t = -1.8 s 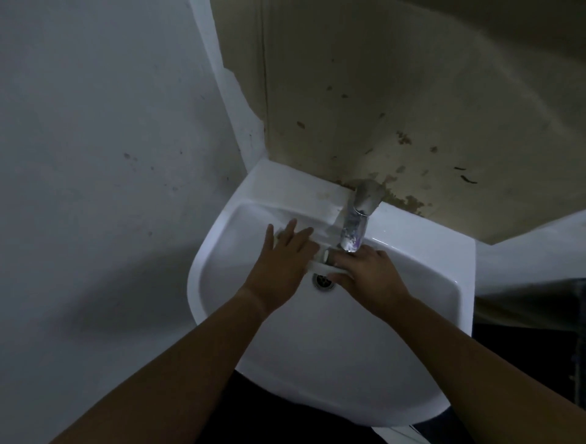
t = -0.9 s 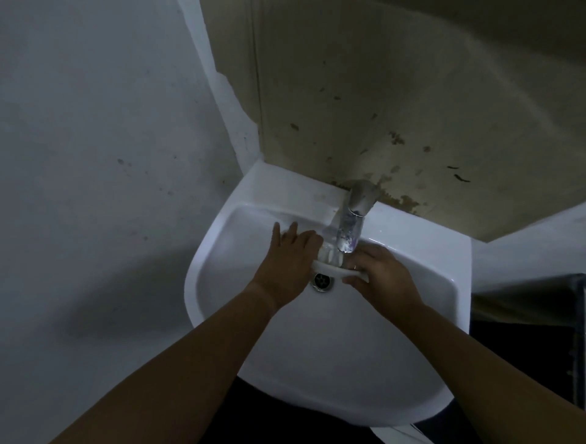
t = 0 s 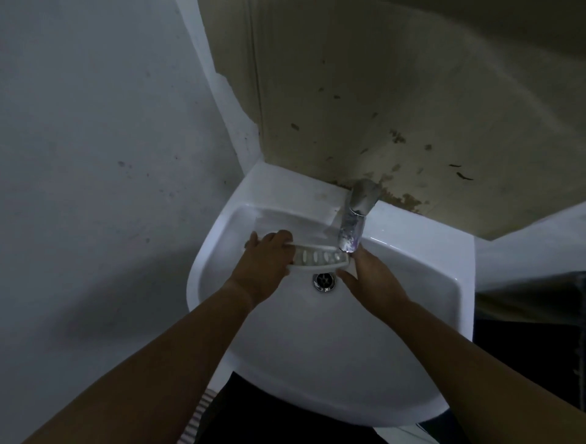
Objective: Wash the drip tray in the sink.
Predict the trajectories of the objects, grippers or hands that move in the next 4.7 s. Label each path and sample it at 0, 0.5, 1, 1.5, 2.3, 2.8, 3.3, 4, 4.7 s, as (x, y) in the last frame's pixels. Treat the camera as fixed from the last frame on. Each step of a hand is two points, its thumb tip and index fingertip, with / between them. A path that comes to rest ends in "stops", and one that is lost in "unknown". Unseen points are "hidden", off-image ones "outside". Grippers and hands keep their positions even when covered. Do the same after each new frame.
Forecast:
white slotted drip tray: (306, 256) (338, 259) (361, 269) (340, 261) (346, 273) (321, 259) (304, 254) (365, 266) (327, 261)
left hand: (285, 270)/(290, 255) (306, 269)/(323, 252) (316, 269)/(327, 256) (315, 250)/(310, 247) (329, 254)/(308, 257) (270, 247)/(279, 253) (280, 240)/(272, 246) (325, 241)/(313, 258) (292, 227)/(298, 255)
right hand: (338, 272)/(342, 241) (356, 279)/(362, 248) (378, 295)/(388, 267) (358, 273)/(358, 259) (336, 285)/(329, 250) (364, 267)/(357, 253) (354, 248)/(346, 262) (335, 304)/(341, 253) (350, 289)/(355, 254)

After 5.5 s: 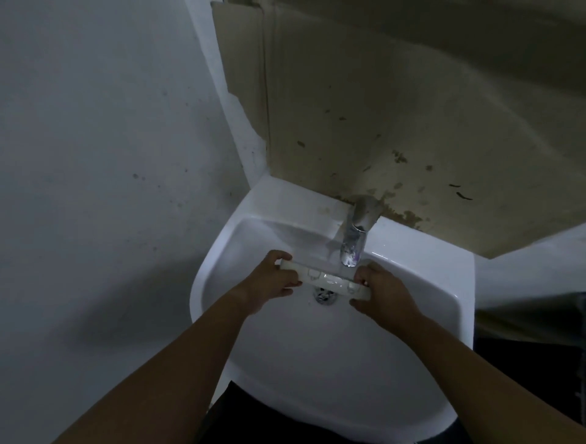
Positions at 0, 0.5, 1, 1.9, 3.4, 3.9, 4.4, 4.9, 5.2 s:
white slotted drip tray: (325, 280) (330, 273) (313, 267) (303, 279) (340, 241) (333, 286) (344, 287) (336, 291) (343, 288)
left hand: (297, 274)/(293, 260) (303, 269)/(295, 252) (287, 258)/(279, 247) (257, 273)/(260, 259) (256, 243)/(260, 202) (264, 292)/(271, 249) (265, 281)/(266, 253) (263, 260)/(264, 243) (277, 266)/(281, 249)
right hand: (352, 309)/(359, 290) (355, 312)/(359, 267) (366, 263)/(360, 217) (349, 308)/(355, 279) (402, 296)/(425, 263) (385, 321)/(409, 285) (401, 334)/(408, 309) (406, 330)/(403, 319) (406, 314)/(421, 310)

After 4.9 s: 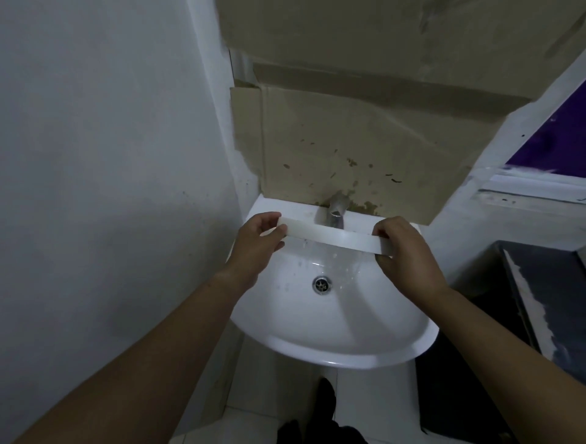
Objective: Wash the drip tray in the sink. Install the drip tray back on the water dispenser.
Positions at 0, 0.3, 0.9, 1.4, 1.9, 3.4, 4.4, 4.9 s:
white slotted drip tray: (334, 237) (338, 234) (330, 243) (335, 236) (342, 225) outside outside outside
left hand: (284, 227)/(282, 217) (294, 228)/(295, 215) (294, 241)/(292, 227) (292, 241)/(295, 224) (296, 228)/(290, 206) outside outside outside
right hand: (382, 255)/(377, 242) (380, 247)/(386, 236) (353, 258)/(359, 229) (368, 257)/(375, 236) (370, 250)/(393, 217) outside outside outside

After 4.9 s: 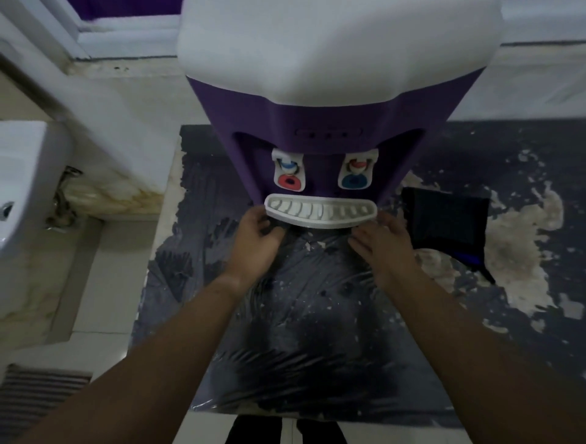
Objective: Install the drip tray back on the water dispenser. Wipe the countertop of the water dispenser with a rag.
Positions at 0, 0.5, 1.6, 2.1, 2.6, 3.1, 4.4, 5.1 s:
dark folded rag: (447, 225) (447, 225) (447, 225) (444, 221) (439, 223) (446, 223) (425, 254) (290, 287)
left hand: (282, 228)/(272, 209) (294, 234)/(281, 208) (300, 247)/(276, 206) (385, 262)/(386, 256) (430, 226)/(418, 210) (416, 204)/(420, 220) (183, 280)/(179, 252) (178, 280)/(175, 252)
right hand: (360, 225)/(364, 214) (342, 223)/(355, 211) (335, 245)/(334, 203) (430, 252)/(442, 225) (470, 221)/(486, 218) (480, 209)/(470, 194) (405, 254)/(423, 242) (278, 309)/(272, 284)

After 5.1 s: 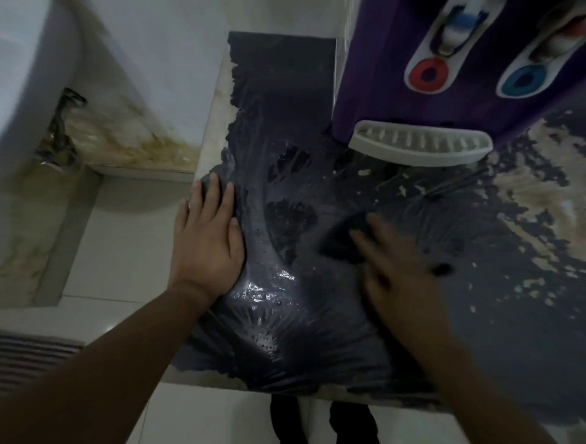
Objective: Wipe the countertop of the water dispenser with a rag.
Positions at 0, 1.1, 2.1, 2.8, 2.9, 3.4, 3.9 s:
dark folded rag: (364, 245) (318, 256) (369, 259) (255, 271) (268, 278) (532, 213) (341, 307)
left hand: (234, 219)/(228, 184) (234, 222)/(229, 181) (204, 220)/(203, 180) (196, 198)/(204, 182) (203, 203)/(204, 183) (235, 224)/(216, 189) (233, 224)/(228, 191)
right hand: (367, 265)/(359, 233) (317, 269)/(296, 245) (369, 275)/(360, 246) (234, 287)/(222, 255) (273, 294)/(257, 266) (519, 223)/(538, 202) (344, 323)/(328, 293)

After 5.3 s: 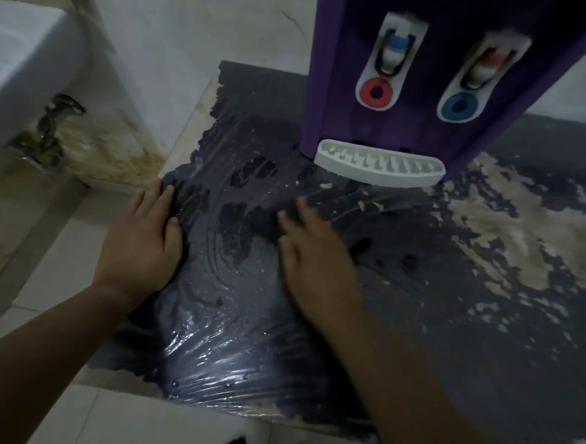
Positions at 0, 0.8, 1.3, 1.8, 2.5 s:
dark folded rag: (298, 233) (351, 336) (504, 301) outside (549, 199)
left hand: (177, 219)/(170, 189) (323, 349)/(298, 327) (444, 264)/(456, 266) (572, 230)/(577, 235) (529, 231)/(513, 214)
right hand: (287, 242)/(288, 218) (376, 308)/(374, 273) (568, 281)/(547, 249) outside (565, 245)/(572, 218)

